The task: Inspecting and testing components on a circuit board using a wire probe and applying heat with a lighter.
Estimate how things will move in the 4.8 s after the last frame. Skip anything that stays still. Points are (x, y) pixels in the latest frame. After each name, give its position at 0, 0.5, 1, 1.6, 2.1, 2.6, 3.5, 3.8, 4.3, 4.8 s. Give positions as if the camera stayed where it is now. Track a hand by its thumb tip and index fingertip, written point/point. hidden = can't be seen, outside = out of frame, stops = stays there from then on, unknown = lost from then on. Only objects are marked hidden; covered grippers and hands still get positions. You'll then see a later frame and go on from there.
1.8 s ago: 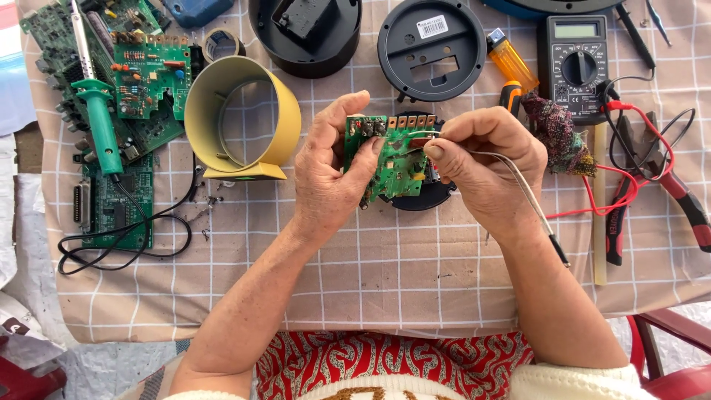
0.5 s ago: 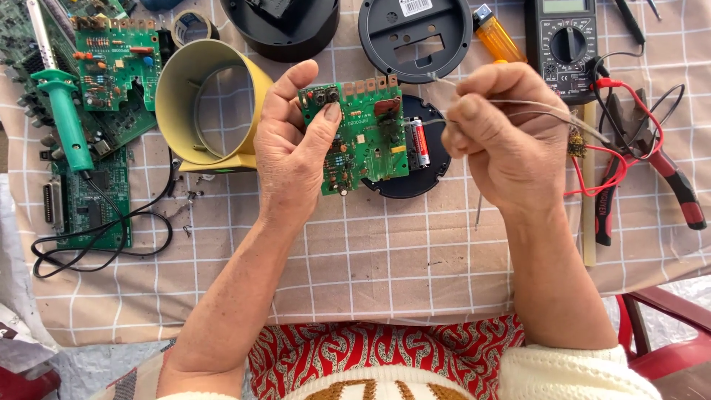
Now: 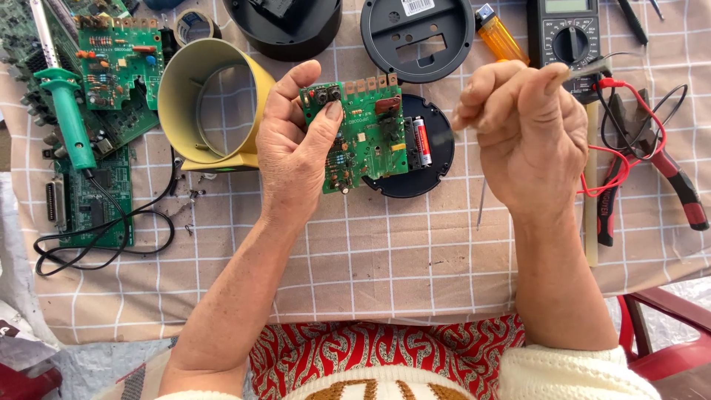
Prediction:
green circuit board with copper tabs: (358, 132) (356, 131) (342, 131) (344, 130) (345, 131) (349, 129) (356, 135) stops
white and black wire probe: (578, 73) (486, 77) (468, 62) (429, 114) (417, 132) (420, 128) (419, 149) (428, 139) (435, 142) (438, 137)
left hand: (336, 107)/(315, 68) (333, 106)/(313, 70) (318, 106)/(309, 90) (320, 106)/(315, 90) (320, 110)/(315, 92) (326, 115)/(317, 91) (336, 123)/(332, 97) (336, 122)/(330, 98) (338, 124)/(334, 99) (340, 124)/(335, 99)
right hand: (554, 72)/(489, 126) (463, 94)/(455, 81) (478, 77)/(475, 54) (437, 119)/(438, 129) (420, 134)/(426, 145) (417, 128)/(413, 122) (387, 141)/(405, 120) (404, 127)/(408, 118) (417, 127)/(418, 134) (411, 130)/(413, 138)

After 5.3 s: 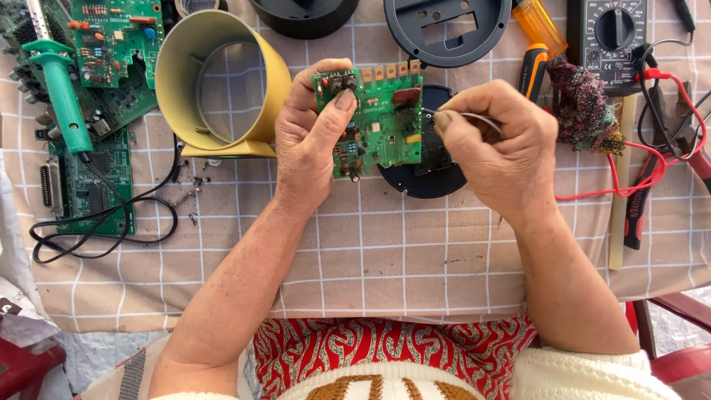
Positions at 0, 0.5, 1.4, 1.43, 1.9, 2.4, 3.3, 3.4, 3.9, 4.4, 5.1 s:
green circuit board with copper tabs: (372, 119) (375, 121) (372, 120) (372, 120) (375, 120) (373, 118) (382, 117) (382, 117) (381, 114) (404, 124) (428, 159)
white and black wire probe: (478, 117) (464, 118) (452, 129) (450, 134) (500, 89) (443, 131) (416, 139) (415, 139) (480, 116) (611, 101) (575, 121)
left hand: (348, 97)/(345, 71) (354, 100)/(349, 76) (349, 98)/(344, 76) (349, 98)/(344, 76) (352, 99)/(346, 74) (349, 96)/(344, 73) (363, 111)/(358, 68) (362, 112)/(359, 67) (364, 112)/(353, 58) (404, 160)/(410, 140) (451, 226)/(448, 188)
right hand: (445, 117)/(448, 122) (438, 110)/(439, 112) (424, 120)/(428, 125) (422, 122)/(426, 126) (506, 103)/(503, 71) (452, 111)/(466, 111) (426, 126)/(439, 122) (425, 127)/(440, 121) (506, 75)/(505, 83) (651, 42)/(578, 54) (607, 64)/(526, 81)

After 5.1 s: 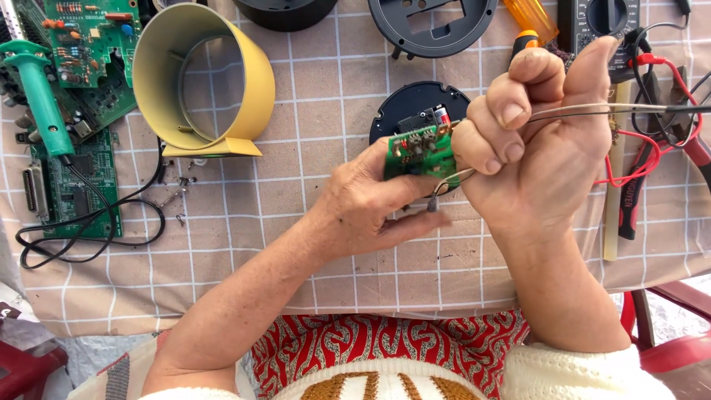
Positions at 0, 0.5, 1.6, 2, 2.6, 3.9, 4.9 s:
green circuit board with copper tabs: (422, 153) (401, 136) (372, 96) (372, 98) (375, 101) (377, 105) (382, 99)
white and black wire probe: (572, 110) (490, 87) (544, 54) (537, 63) (516, 115) (514, 120) (497, 123)
left hand: (447, 221)/(444, 182) (394, 151)/(398, 144) (364, 114)/(363, 89) (370, 117)/(364, 84) (370, 119)/(366, 89) (370, 122)/(368, 87) (389, 134)/(386, 120)
right hand: (605, 50)/(521, 69) (464, 115)/(465, 78) (429, 108)/(446, 100) (427, 108)/(442, 100) (416, 113)/(423, 102) (420, 113)/(424, 108) (403, 133)/(407, 118)

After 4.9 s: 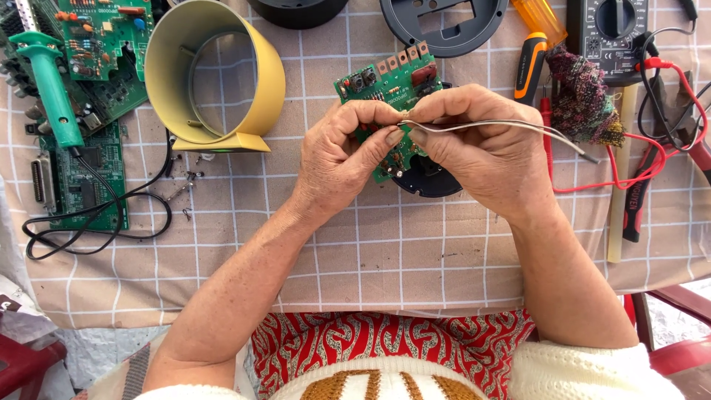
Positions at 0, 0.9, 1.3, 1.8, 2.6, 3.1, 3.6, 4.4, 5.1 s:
white and black wire probe: (505, 123) (520, 125) (505, 143) (486, 150) (500, 145) (496, 152) (496, 154) (499, 58) (494, 52)
left hand: (397, 133)/(395, 119) (393, 140)/(397, 99) (389, 139)/(395, 97) (376, 126)/(374, 80) (389, 139)/(392, 94) (388, 138)/(389, 93) (393, 139)/(387, 93) (381, 136)/(386, 89) (382, 135)/(385, 88)
right hand: (412, 132)/(416, 116) (417, 119)/(429, 115) (409, 132)/(417, 125) (442, 104)/(453, 95) (414, 121)/(433, 124) (410, 125)/(428, 131) (410, 122)/(428, 128) (514, 52)/(506, 77) (530, 37)/(516, 63)

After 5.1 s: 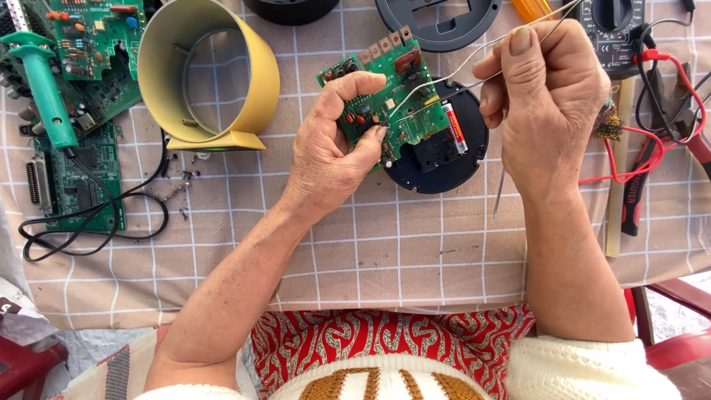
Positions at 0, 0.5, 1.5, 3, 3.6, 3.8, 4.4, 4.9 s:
green circuit board with copper tabs: (386, 99) (387, 101) (378, 105) (353, 292) (136, 177) (50, 173) (53, 164) (96, 142)
white and black wire probe: (489, 47) (474, 63) (487, 55) (512, 332) (435, 306) (408, 275) (414, 273) (434, 287)
left hand: (378, 132)/(379, 85) (378, 135)/(382, 87) (376, 133)/(379, 87) (342, 311)/(358, 261) (181, 220)/(146, 183) (93, 198)/(62, 165) (52, 138)/(66, 122) (105, 130)/(80, 91)
right hand: (524, 31)/(511, 58) (480, 46)/(480, 68) (582, 4)/(528, 26) (605, 266)/(492, 295) (495, 244)/(445, 309) (522, 245)/(464, 300) (485, 253)/(457, 286) (504, 284)/(472, 310)

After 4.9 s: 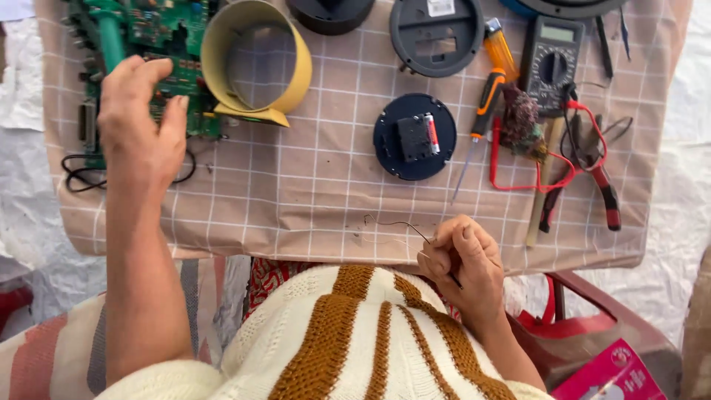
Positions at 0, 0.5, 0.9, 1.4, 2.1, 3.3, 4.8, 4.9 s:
white and black wire probe: (417, 230) (376, 218) (370, 215) (402, 222) (412, 215) (324, 209) (345, 201) (346, 202)
orange lighter: (499, 49) (499, 49) (499, 49) (499, 49) (499, 49) (499, 49) (421, 191) (418, 196)
left hand: (177, 97)/(166, 65) (378, 218)/(406, 230) (370, 201)/(380, 205) (389, 225)/(397, 235) (369, 227)/(381, 237) (337, 170)/(340, 165) (376, 158)/(381, 151) (379, 162)/(384, 157)
right hand: (461, 228)/(439, 246) (386, 265)/(376, 270) (382, 254)/(377, 251) (414, 215)/(412, 206) (442, 202)/(443, 195) (548, 104)/(539, 100) (429, 166)/(399, 191) (434, 163)/(399, 200)

